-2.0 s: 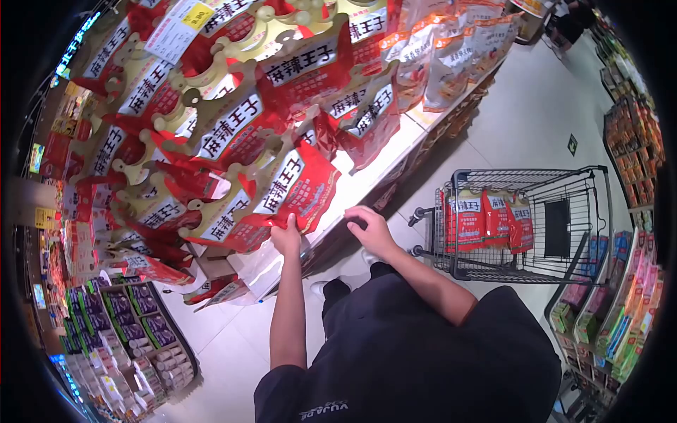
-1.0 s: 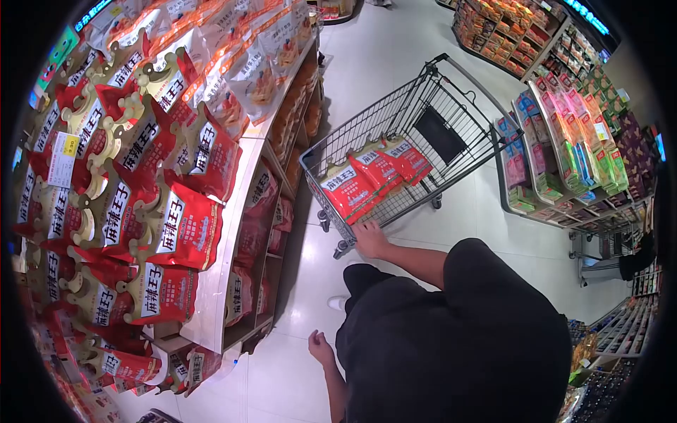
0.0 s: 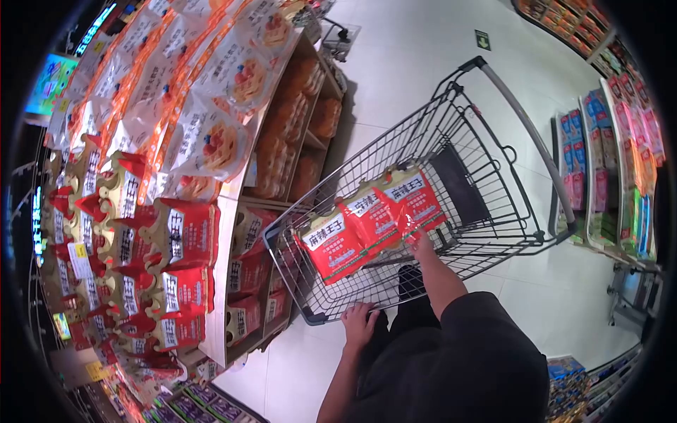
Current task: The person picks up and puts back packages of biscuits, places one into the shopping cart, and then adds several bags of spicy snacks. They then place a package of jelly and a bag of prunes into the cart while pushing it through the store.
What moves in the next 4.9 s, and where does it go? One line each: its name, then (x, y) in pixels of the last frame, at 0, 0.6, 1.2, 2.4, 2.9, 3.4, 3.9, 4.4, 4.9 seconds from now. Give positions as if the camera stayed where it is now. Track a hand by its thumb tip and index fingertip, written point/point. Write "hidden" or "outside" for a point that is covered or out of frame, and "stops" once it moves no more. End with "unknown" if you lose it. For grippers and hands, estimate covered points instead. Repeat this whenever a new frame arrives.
metal shopping cart: (407, 201) (406, 214) (405, 207) (405, 207) (395, 210) (391, 206) (388, 207) (373, 212) (316, 239)
red spicy snack bag: (413, 201) (381, 218) (228, 322) (186, 333) stops
red spicy snack bag: (371, 216) (371, 216) (371, 216) (371, 216) (371, 216) (378, 202) (377, 201) (366, 212) (187, 232)
left hand: (377, 313)/(373, 306) (368, 303)/(361, 294) (238, 349)/(228, 340) (221, 343)/(221, 341) (331, 306)/(330, 304) (336, 298)/(332, 304) (336, 294)/(331, 299) (334, 292)/(332, 282) (196, 273)/(189, 263)
right hand: (419, 225)/(415, 231) (402, 245)/(401, 246) (278, 335)/(274, 307) (265, 296)/(265, 294) (376, 247)/(385, 235) (373, 222)/(393, 196) (384, 210)/(396, 205) (384, 229)/(391, 231) (207, 249)/(205, 240)

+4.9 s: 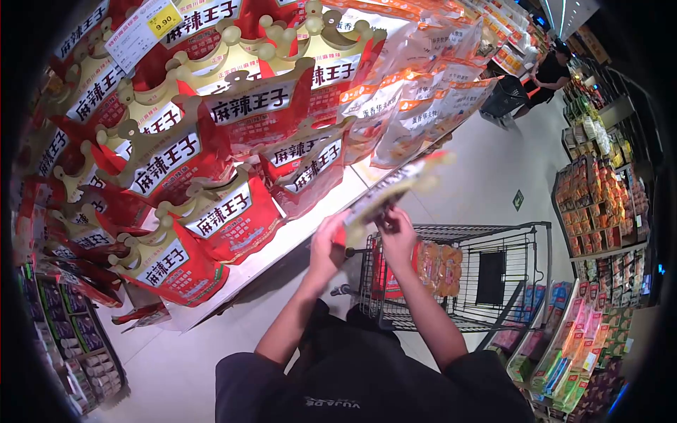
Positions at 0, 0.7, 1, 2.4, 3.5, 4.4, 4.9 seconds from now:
metal shopping cart: (460, 277) (460, 277) (476, 275) (484, 292) (463, 292) (494, 289) (507, 268)
red spicy snack bag: (389, 192) (234, 221) (234, 221) (234, 221) hidden hidden hidden
red spicy snack bag: (385, 273) (385, 273) (397, 266) (441, 276) (228, 245) (245, 253) (245, 253)
left hand: (348, 234)/(346, 217) (302, 243)/(294, 237) (400, 294)/(386, 273) (396, 316)/(380, 296) (236, 306)/(222, 302) (388, 318)/(378, 308) (410, 304)/(404, 302)
right hand: (379, 222)/(385, 212) (401, 253)/(398, 251) (425, 286)/(426, 290) (466, 301)/(466, 287) (388, 295)/(385, 291) (477, 332)/(479, 330) (490, 318)/(492, 316)

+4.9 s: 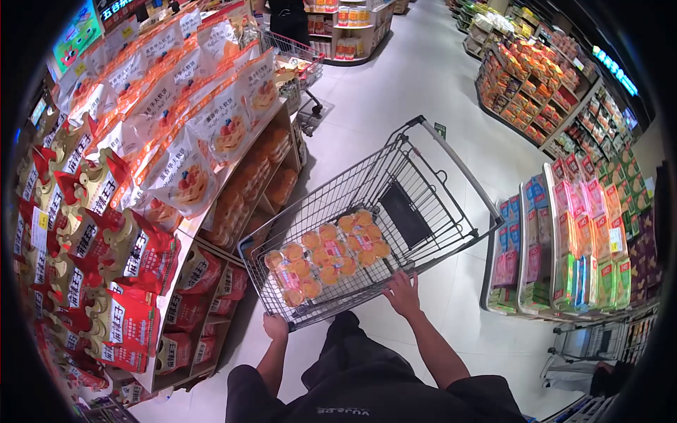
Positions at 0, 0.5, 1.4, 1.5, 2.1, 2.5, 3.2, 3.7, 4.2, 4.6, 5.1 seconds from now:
metal shopping cart: (360, 227) (386, 205) (401, 153) (400, 153) (399, 158) (394, 153) (387, 155) (387, 155) (387, 155) (387, 155) (391, 163)
pack of orange jelly cups: (293, 275) (293, 275) (338, 198) (339, 193) (349, 174) (369, 145) (280, 157) (249, 170) (249, 170) (252, 161) (252, 161)
pack of orange jelly cups: (329, 255) (329, 255) (329, 255) (329, 255) (329, 255) (329, 255) (329, 255) (329, 255) (329, 255) (329, 255) (379, 185)
left hand: (276, 316)/(272, 315) (309, 270)/(305, 272) (344, 180)/(341, 180) (345, 181)/(341, 181) (348, 178)/(344, 179) (339, 165)/(334, 173) (263, 173)/(267, 175) (231, 188)/(233, 187) (230, 204)/(232, 202) (238, 191)/(247, 192) (342, 159)/(334, 155)
right hand: (383, 293)/(389, 288) (413, 244)/(416, 239) (361, 190)/(362, 196) (365, 178)/(364, 185) (366, 166)/(364, 172) (390, 149)/(393, 150) (289, 135)/(287, 137) (253, 154)/(250, 154) (263, 155)/(262, 153) (368, 143)/(370, 144) (385, 183)/(382, 192)

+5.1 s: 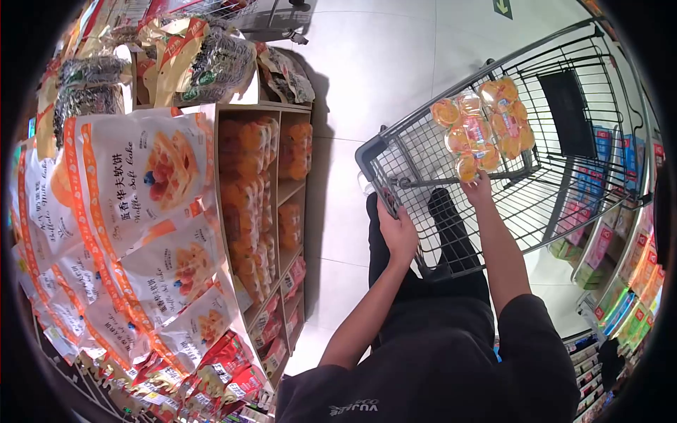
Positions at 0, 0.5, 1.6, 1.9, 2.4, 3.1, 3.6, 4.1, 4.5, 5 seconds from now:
metal shopping cart: (497, 153) (503, 145) (499, 163) (499, 163) (499, 163) (499, 163) (509, 154) (505, 144) (512, 152) (520, 167)
pack of orange jelly cups: (465, 135) (476, 134) (293, 188) (269, 163) (245, 154) (247, 147) stops
pack of orange jelly cups: (508, 118) (508, 118) (508, 118) (508, 118) (508, 118) (508, 118) (507, 119) (508, 113) (519, 123) (543, 184)
left hand: (401, 209)/(384, 191) (403, 216)/(388, 196) (271, 208)/(266, 194) (240, 178)/(247, 170) (229, 169)/(233, 165) (308, 173)/(282, 164) (401, 219)/(375, 205) (401, 223)/(383, 210) (397, 226)/(383, 212) (394, 220)/(357, 210)
right hand: (479, 167)/(472, 170) (494, 162)/(489, 162) (320, 225)/(326, 212) (275, 184)/(280, 180) (243, 168)/(247, 161) (408, 174)/(402, 193) (522, 151)/(515, 158) (524, 146)/(519, 146) (534, 144)/(533, 141) (584, 244)/(590, 216)

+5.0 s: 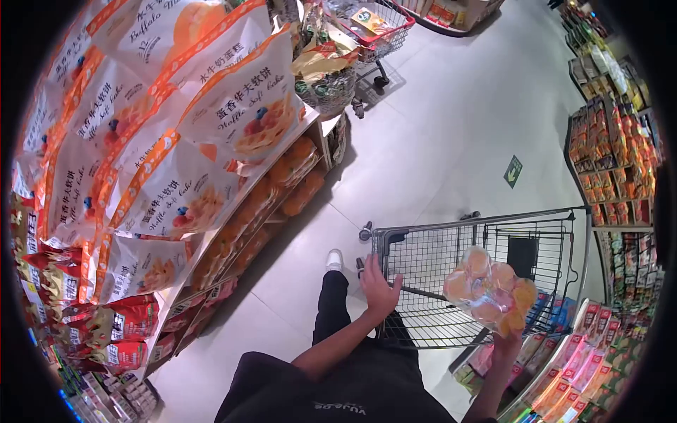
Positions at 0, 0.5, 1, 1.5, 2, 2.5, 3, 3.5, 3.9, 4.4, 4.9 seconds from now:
metal shopping cart: (476, 280) (456, 275) (456, 275) (456, 275) (486, 276) (481, 287) (452, 320) (404, 389) outside outside outside
pack of orange jelly cups: (490, 292) (317, 216) (279, 195) (268, 198) (249, 201) (249, 201) (249, 201) (249, 201) (249, 201) hidden hidden
left hand: (392, 275)/(373, 257) (277, 246)/(265, 231) (239, 212)/(235, 211) (240, 222)/(237, 220) (381, 318)/(379, 298) (372, 346)/(366, 333) (362, 403)/(348, 403) outside outside/(438, 422) outside outside
right hand: (511, 328)/(517, 316) (348, 217)/(348, 201) (283, 162)/(282, 152) (326, 203)/(324, 201) (571, 313)/(588, 307) (562, 323)/(572, 315) (564, 315)/(569, 303) (530, 333)/(531, 331) (476, 395)/(476, 391) outside outside

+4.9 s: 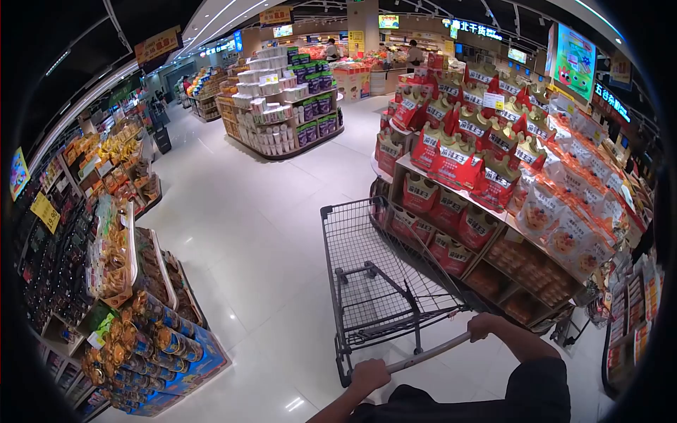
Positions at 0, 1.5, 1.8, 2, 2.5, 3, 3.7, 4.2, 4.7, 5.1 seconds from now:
metal shopping cart: (386, 280) (317, 141) (320, 133) (325, 124) (325, 112) (328, 98) (342, 90) (344, 87) (343, 81) (349, 81)
left hand: (387, 373)/(379, 372) (294, 181)/(287, 182) (292, 164)/(289, 165) (291, 148)/(289, 150) (295, 131)/(293, 132) (308, 113)/(307, 115) (325, 101)/(325, 102) (331, 95)/(330, 96) (335, 89)/(333, 91) (340, 86)/(337, 89)
right hand: (475, 343)/(477, 340) (349, 176)/(355, 178) (345, 159)/(349, 161) (339, 148)/(341, 151) (336, 129)/(338, 132) (341, 114)/(343, 115) (352, 103)/(354, 105) (352, 94)/(355, 97) (345, 82)/(345, 81) (328, 73)/(327, 72)

